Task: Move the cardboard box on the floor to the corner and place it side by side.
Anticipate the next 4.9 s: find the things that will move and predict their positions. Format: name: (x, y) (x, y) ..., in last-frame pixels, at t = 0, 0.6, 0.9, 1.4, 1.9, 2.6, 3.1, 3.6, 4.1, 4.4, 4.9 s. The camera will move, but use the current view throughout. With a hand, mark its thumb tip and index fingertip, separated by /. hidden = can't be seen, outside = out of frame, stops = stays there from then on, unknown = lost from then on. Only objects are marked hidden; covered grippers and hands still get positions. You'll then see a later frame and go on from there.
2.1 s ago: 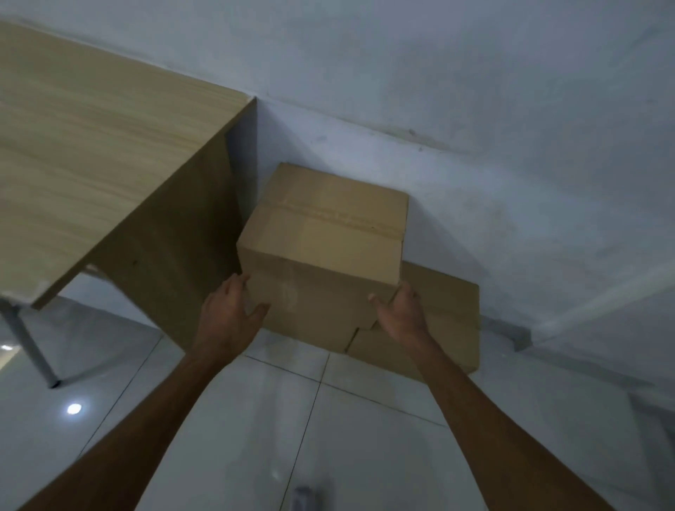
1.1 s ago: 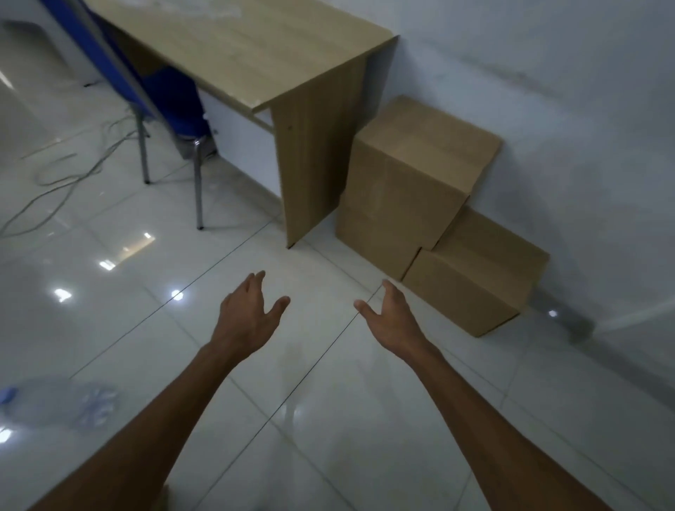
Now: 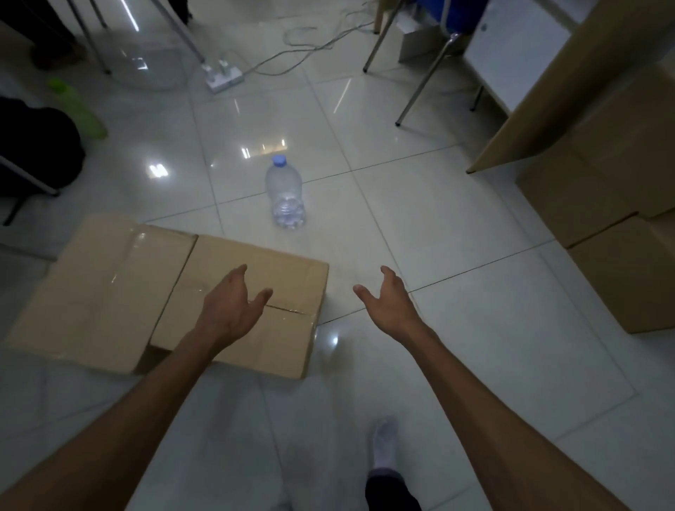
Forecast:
cardboard box with dark centre seam: (245, 308) (245, 308) (249, 304) (247, 303) (264, 298) (272, 297) (296, 297) (392, 288) (554, 270) (668, 258) outside
left hand: (268, 287)/(241, 264) (226, 321)/(201, 303) (212, 325)/(190, 303) (208, 331)/(195, 301) (228, 325)/(220, 297) (224, 308)/(191, 289) (249, 305)/(224, 286) (345, 285)/(316, 259) (533, 253)/(476, 223) (649, 229)/(578, 199) outside
right hand: (357, 283)/(385, 264) (305, 311)/(329, 301) (294, 321)/(309, 313) (295, 317)/(318, 315) (317, 301)/(336, 298) (324, 301)/(338, 299) (353, 310)/(365, 308) (471, 317)/(481, 317) (673, 306)/outside outside outside

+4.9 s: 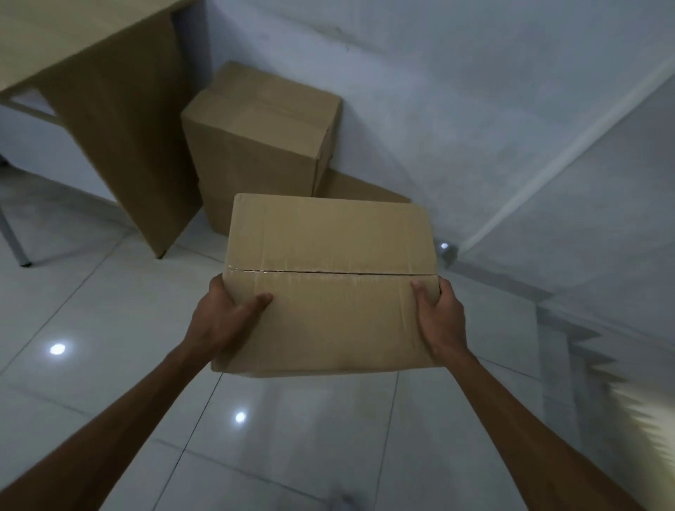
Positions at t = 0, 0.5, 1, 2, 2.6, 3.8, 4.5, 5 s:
cardboard box with dark centre seam: (331, 281) (388, 220) (402, 211) (387, 194) (386, 190) (380, 171) (381, 181) (381, 181)
left hand: (273, 291)/(233, 274) (357, 195)/(325, 191) (375, 186)/(338, 187) (360, 168)/(342, 146) (383, 207)/(371, 171) (378, 179)/(364, 150) (350, 225)/(336, 194) (284, 309)/(253, 276)
right hand: (419, 278)/(426, 277) (459, 201)/(463, 210) (470, 176)/(472, 184) (448, 188)/(451, 195) (439, 192)/(460, 177) (424, 172)/(440, 167) (398, 230)/(409, 218) (352, 298)/(362, 279)

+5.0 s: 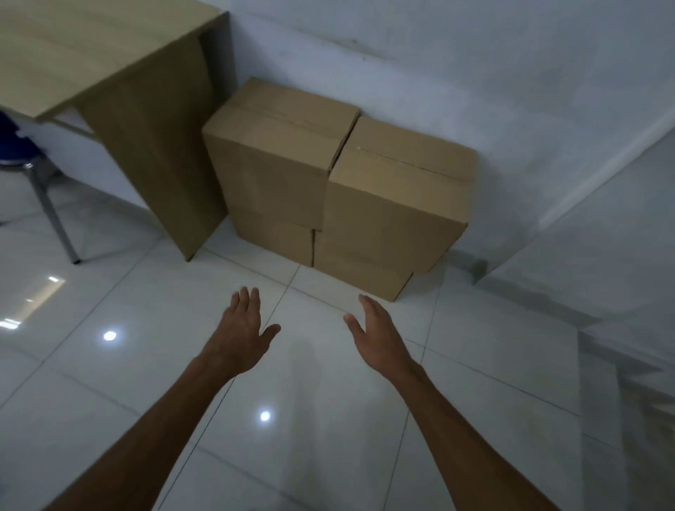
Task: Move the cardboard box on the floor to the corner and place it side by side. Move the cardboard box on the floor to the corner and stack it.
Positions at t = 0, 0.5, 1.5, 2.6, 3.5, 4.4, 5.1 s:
left hand: (277, 321)/(251, 286) outside/(25, 467) outside outside outside outside outside
right hand: (348, 314)/(362, 294) (183, 457)/(212, 408) outside outside outside outside outside

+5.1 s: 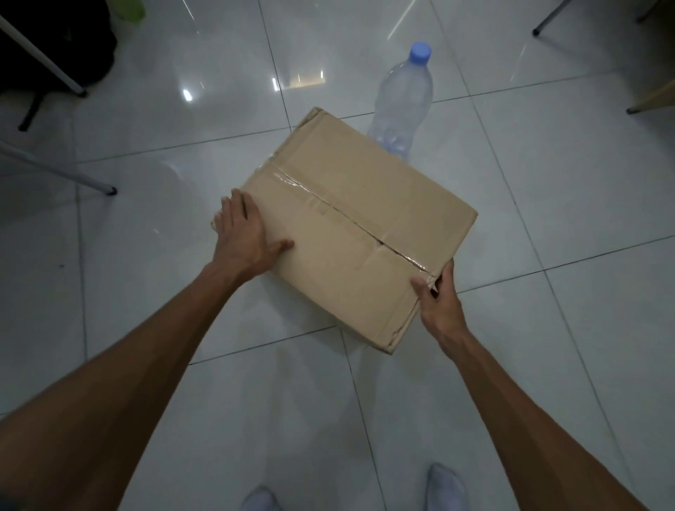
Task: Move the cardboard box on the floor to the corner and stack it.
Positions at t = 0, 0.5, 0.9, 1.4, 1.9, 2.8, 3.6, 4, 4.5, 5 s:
taped cardboard box with worn edges: (346, 227) (357, 238) (365, 255) (542, 277) outside hidden outside outside outside outside
left hand: (293, 238)/(241, 190) (301, 274)/(244, 237) (311, 285)/(254, 261) (506, 297)/(416, 247) outside unknown
right hand: (409, 275)/(439, 255) (443, 264)/(442, 262) (442, 278)/(453, 273) outside unknown

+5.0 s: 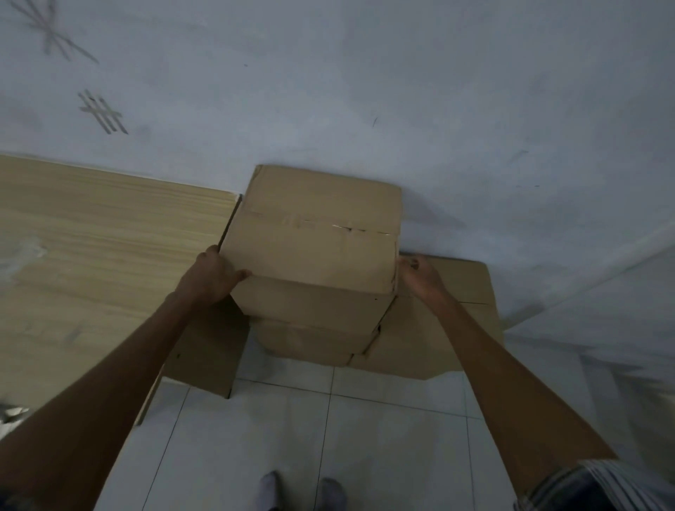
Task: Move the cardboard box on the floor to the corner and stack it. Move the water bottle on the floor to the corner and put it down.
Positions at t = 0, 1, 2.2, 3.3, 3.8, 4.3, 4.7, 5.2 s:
left hand: (250, 273)/(214, 253) outside/(187, 472) outside outside outside outside outside outside
right hand: (398, 256)/(405, 259) (364, 474)/(383, 432) outside outside outside outside outside outside

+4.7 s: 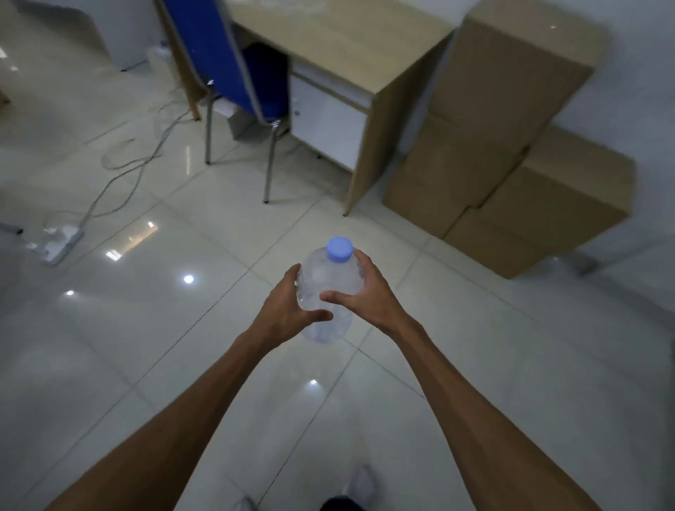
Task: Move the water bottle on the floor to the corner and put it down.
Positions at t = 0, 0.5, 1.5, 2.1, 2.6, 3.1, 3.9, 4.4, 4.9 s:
clear plastic bottle with blue cap: (329, 291) (619, 232) outside outside outside (611, 252) (583, 255) stops
left hand: (333, 312)/(313, 267) (598, 262)/(585, 212) outside outside outside/(674, 209) (605, 263)/(591, 240) (578, 265)/(567, 248) (586, 262)/(577, 249) outside
right hand: (321, 293)/(341, 251) (594, 235)/(610, 206) outside outside outside (614, 253)/(619, 243) (588, 253)/(595, 245) (603, 252)/(611, 250) outside

